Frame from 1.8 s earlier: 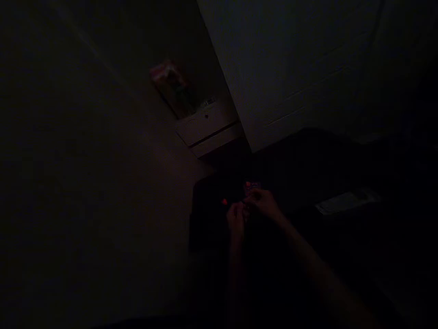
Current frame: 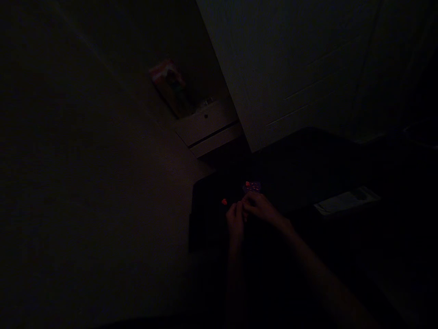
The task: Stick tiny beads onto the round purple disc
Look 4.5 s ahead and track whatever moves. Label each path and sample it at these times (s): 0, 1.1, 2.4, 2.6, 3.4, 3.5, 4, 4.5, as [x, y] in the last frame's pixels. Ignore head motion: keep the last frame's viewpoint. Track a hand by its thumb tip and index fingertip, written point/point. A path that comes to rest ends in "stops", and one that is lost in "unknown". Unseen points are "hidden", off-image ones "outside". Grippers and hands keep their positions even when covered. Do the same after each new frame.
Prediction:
right hand: [242, 204]/[243, 205] [253, 191]/[250, 194] [242, 206]/[242, 207] [243, 207]/[244, 207] [252, 193]/[251, 199] [250, 193]/[250, 199] [248, 192]/[249, 194] [249, 191]/[246, 189]

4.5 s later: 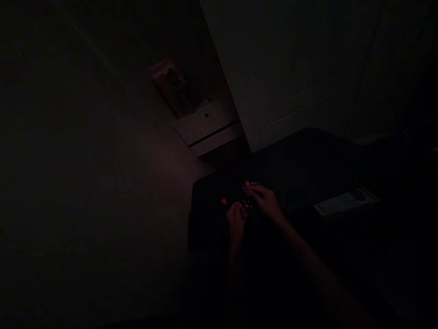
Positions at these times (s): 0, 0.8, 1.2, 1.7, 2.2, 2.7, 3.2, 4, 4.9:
right hand: [249, 191]/[246, 188] [249, 190]/[248, 193] [248, 191]/[248, 194] [247, 194]/[247, 197] [248, 202]/[244, 201] [248, 198]/[245, 198] [242, 203]/[240, 206] [244, 206]/[245, 206] [244, 200]/[244, 200]

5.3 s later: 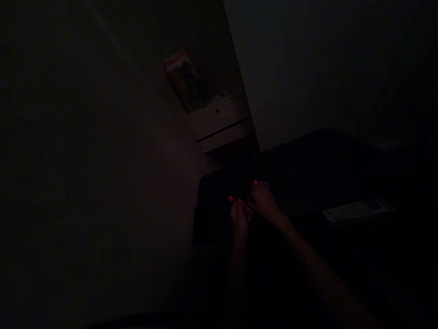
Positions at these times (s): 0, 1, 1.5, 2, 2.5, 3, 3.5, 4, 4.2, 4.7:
small strip of tiny beads: [241, 201] [226, 206] [226, 207] [234, 201] [236, 201] stops
left hand: [241, 199]/[245, 208] [225, 203]/[230, 208] [223, 204]/[228, 210] [236, 198]/[240, 206] stops
right hand: [249, 199]/[250, 201] [250, 202]/[250, 203] [249, 207]/[249, 207] [255, 191]/[253, 189] [255, 191]/[254, 193] [255, 188]/[256, 192] [256, 188]/[258, 193] [258, 187]/[256, 193] [259, 187]/[255, 190] [255, 191]/[256, 196]

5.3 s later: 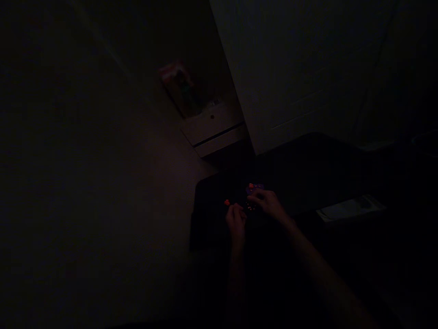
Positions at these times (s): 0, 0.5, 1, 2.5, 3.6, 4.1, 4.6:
right hand: [248, 197]/[251, 201] [249, 198]/[249, 201] [246, 201]/[245, 204] [240, 209]/[236, 208] [244, 211]/[245, 210] [253, 194]/[252, 199] [249, 199]/[249, 201]

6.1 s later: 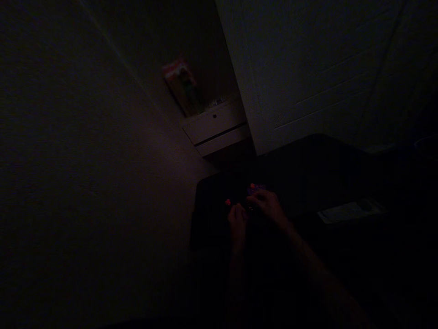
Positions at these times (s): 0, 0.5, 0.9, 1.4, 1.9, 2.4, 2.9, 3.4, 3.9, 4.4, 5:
right hand: [247, 197]/[250, 200] [247, 198]/[247, 200] [248, 198]/[244, 195] [249, 196]/[244, 192] [247, 199]/[243, 193] [246, 206]/[241, 198] [242, 203]/[238, 202] [244, 204]/[242, 206] [246, 205]/[245, 205] [253, 191]/[252, 195] [250, 196]/[251, 196]

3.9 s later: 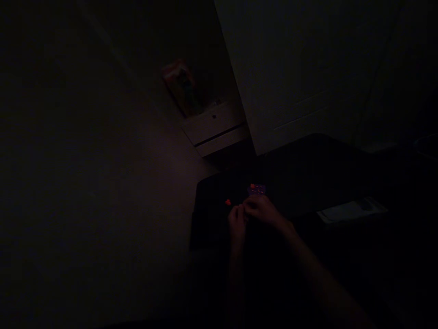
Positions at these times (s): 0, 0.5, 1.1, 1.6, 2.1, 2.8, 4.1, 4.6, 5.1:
small strip of tiny beads: [243, 204] [238, 210] [237, 210] [236, 210] [236, 210] [237, 210] [236, 210] [235, 208] hidden
right hand: [244, 208]/[243, 208] [251, 195]/[250, 198] [248, 199]/[249, 199] [248, 199]/[248, 200] [254, 193]/[250, 194] [250, 194]/[251, 198] [247, 206]/[244, 203] [247, 208]/[242, 204] [248, 204]/[243, 201]

